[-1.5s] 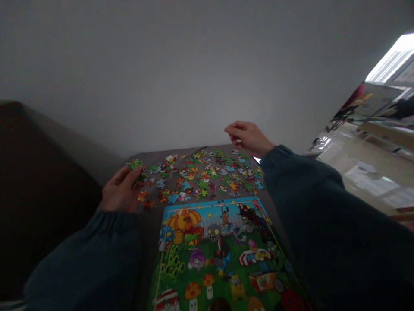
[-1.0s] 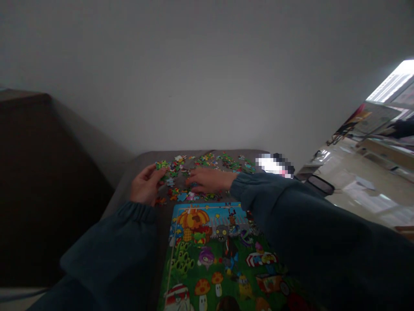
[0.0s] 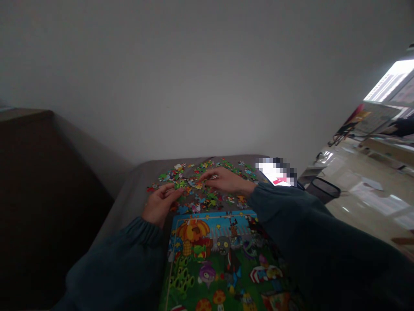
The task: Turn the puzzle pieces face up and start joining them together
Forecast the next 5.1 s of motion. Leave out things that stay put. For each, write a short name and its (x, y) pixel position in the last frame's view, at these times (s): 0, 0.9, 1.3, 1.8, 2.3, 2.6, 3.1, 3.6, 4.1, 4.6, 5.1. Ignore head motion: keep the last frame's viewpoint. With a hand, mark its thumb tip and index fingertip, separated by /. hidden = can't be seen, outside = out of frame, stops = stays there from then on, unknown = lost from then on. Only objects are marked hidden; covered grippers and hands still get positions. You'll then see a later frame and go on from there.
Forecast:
green patterned puzzle piece: (181, 184) (219, 220) (217, 217) (219, 218) (221, 224) (221, 223) (218, 230) (219, 231) (220, 234) (222, 235) (223, 237)
green patterned puzzle piece: (200, 182) (229, 226) (225, 229) (222, 232) (230, 225) (229, 223) (232, 227) (235, 226) (236, 232) (236, 232) (238, 234)
left hand: (187, 190)/(178, 187) (226, 224)/(222, 221) (224, 222)/(219, 223) (221, 215)/(220, 221) (229, 234)/(221, 237) (230, 229)/(226, 230) (228, 233)/(227, 241) (223, 235)/(228, 231) (225, 236)/(230, 237) (225, 238)/(229, 240) (226, 239)/(231, 242)
right hand: (204, 186)/(198, 184) (230, 220)/(229, 223) (228, 225)/(228, 229) (228, 227)/(228, 231) (231, 218)/(230, 221) (230, 219)/(229, 222) (229, 233)/(228, 230) (232, 231)/(230, 230) (232, 237)/(228, 236) (232, 238)/(229, 237) (233, 241)/(230, 239)

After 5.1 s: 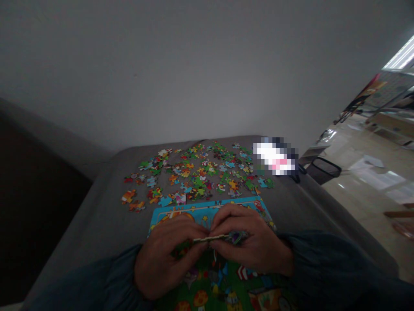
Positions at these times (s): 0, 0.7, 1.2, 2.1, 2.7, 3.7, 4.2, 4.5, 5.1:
green patterned puzzle piece: (201, 239) (201, 240) (201, 241) (201, 242) (201, 242) (158, 236) (158, 240) (157, 242) (166, 249)
green patterned puzzle piece: (219, 237) (219, 237) (220, 237) (219, 238) (219, 238) (180, 226) (181, 231) (180, 234) (189, 243)
left hand: (205, 241)/(211, 245) (205, 244)/(211, 247) (204, 244)/(210, 248) (205, 244)/(212, 244) (205, 245)/(211, 248) (168, 234)/(168, 243) (169, 237)/(170, 247) (165, 241)/(168, 251) (173, 250)/(177, 258)
right hand: (213, 245)/(208, 244) (212, 246)/(209, 245) (212, 248)/(208, 247) (213, 198)/(210, 182) (216, 196)/(210, 191) (163, 181)/(160, 171) (154, 171)/(152, 157) (154, 177)/(153, 167) (157, 166)/(155, 160)

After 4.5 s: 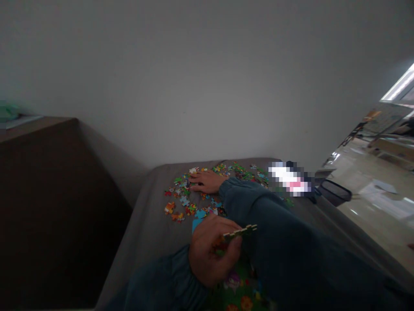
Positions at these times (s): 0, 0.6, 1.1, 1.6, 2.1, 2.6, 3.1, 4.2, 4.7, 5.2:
green patterned puzzle piece: (232, 234) (238, 240) (234, 237) (220, 206) (244, 230) (247, 238) (244, 236) (242, 233) (244, 232) (239, 228)
green patterned puzzle piece: (249, 229) (255, 236) (251, 232) (230, 201) (254, 229) (256, 241) hidden hidden hidden (255, 227)
blue-edged puzzle piece: hidden (192, 173) (190, 177) (230, 188) (260, 213) (251, 224) (249, 225) (253, 225) (252, 229) (248, 226)
left hand: (237, 234)/(243, 240) (243, 242)/(248, 247) (242, 239)/(244, 247) (229, 208)/(224, 224) (251, 235)/(242, 249) (254, 243)/(240, 261) (252, 239)/(241, 257) (244, 237)/(245, 235) (245, 236)/(246, 232) (244, 233)/(240, 231)
right hand: (190, 190)/(186, 181) (192, 180)/(189, 175) (190, 177)/(189, 176) (229, 191)/(225, 187) (263, 216)/(256, 212) (254, 226)/(244, 222) (254, 229)/(244, 220) (259, 234)/(250, 217) (259, 233)/(254, 211) (259, 229)/(254, 208)

